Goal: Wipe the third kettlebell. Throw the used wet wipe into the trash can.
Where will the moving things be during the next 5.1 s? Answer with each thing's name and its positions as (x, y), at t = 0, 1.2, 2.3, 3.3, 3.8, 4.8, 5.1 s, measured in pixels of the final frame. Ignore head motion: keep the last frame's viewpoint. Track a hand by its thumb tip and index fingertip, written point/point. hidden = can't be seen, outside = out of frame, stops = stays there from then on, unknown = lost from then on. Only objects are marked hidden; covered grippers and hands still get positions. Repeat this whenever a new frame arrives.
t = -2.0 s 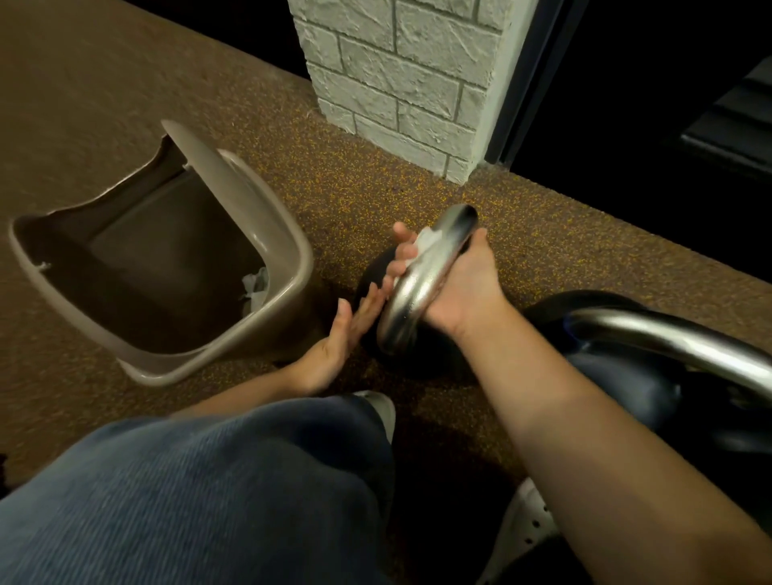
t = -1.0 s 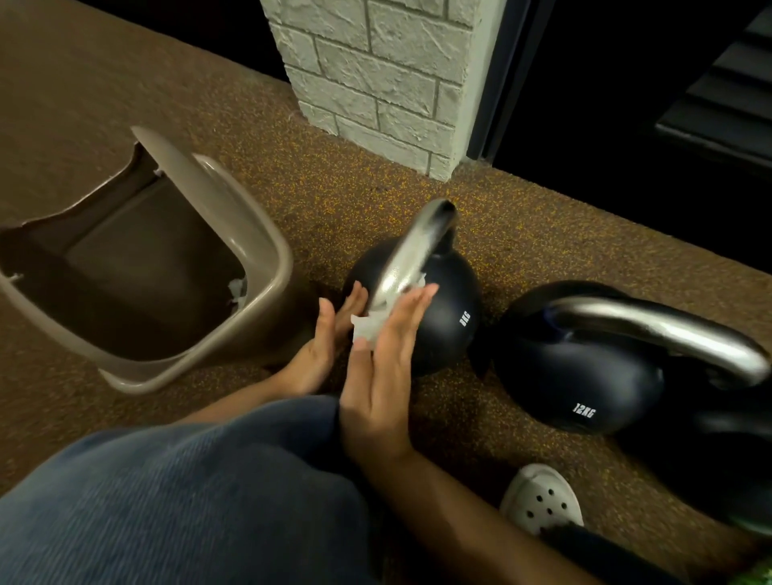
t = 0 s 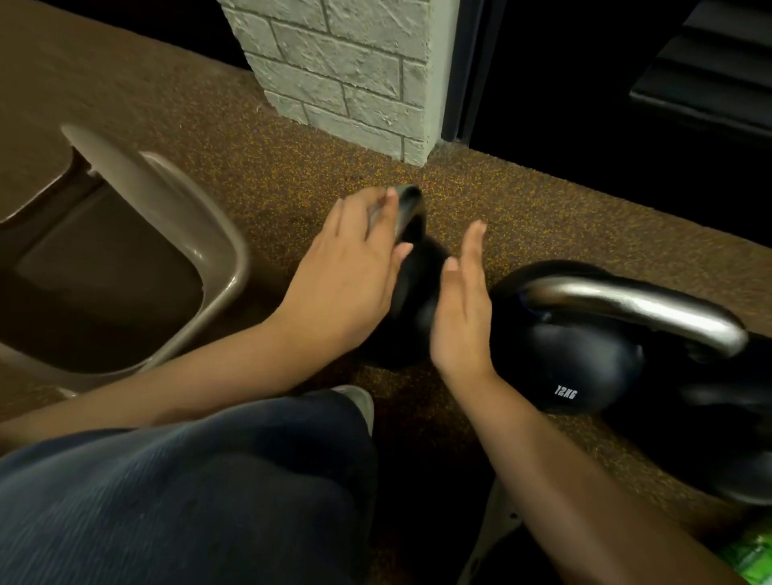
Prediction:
white wet wipe: hidden (367, 252) (340, 342) (336, 332) (369, 265) (472, 121) outside
left hand: (405, 240)/(385, 190) (392, 249)/(354, 188) (323, 279)/(355, 283) (377, 322)/(321, 252) (404, 226)/(361, 192) outside/(489, 93) outside
right hand: (449, 257)/(473, 220) (415, 288)/(435, 252) (415, 290)/(437, 251) (415, 289)/(437, 252) (415, 287)/(436, 249) (544, 192)/(534, 179) outside

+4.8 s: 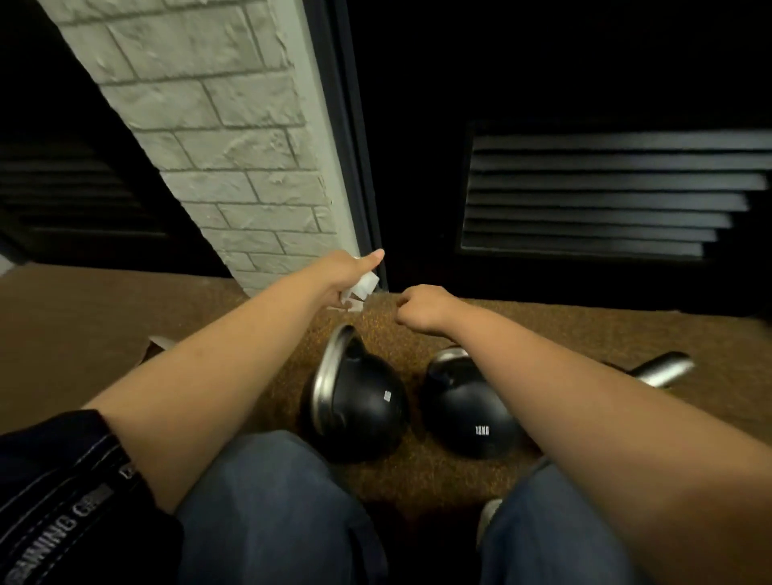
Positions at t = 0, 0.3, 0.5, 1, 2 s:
white wet wipe: (359, 291) (395, 253) (440, 239) (533, 199) (321, 250)
left hand: (387, 247)/(366, 277) (419, 206)/(410, 244) (464, 175)/(460, 220) (528, 125)/(532, 177) (298, 243)/(305, 245)
right hand: (394, 312)/(395, 307) (405, 258)/(404, 240) (445, 216)/(435, 218) (527, 194)/(527, 184) (441, 246)/(443, 228)

